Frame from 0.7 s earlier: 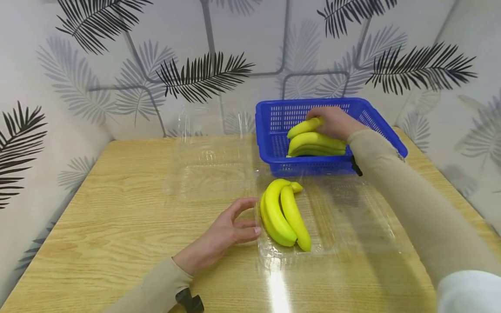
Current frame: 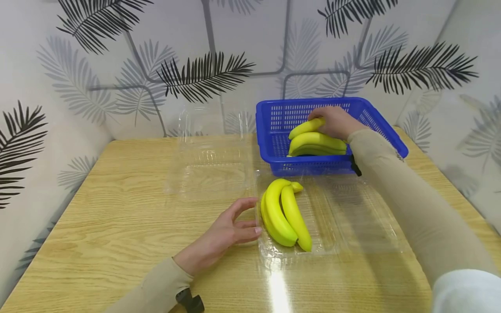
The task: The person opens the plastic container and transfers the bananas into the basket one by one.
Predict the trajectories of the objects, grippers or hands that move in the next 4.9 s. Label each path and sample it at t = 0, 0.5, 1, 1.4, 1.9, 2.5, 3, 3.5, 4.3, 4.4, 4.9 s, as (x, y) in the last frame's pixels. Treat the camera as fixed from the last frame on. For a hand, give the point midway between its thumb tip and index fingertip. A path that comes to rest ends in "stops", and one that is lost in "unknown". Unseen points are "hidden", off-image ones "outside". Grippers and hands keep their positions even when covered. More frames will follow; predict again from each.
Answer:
single yellow banana: (317, 123) (331, 133) stops
bunch of yellow bananas: (283, 214) (283, 214) (283, 214) (283, 214) (283, 214) (282, 213) (282, 210) (286, 204) (309, 163) (316, 146) (327, 114)
right hand: (310, 127) (312, 126) (307, 129) (297, 149) (285, 191) (275, 209) (272, 209) (281, 210) (312, 171) (319, 154) (328, 117)

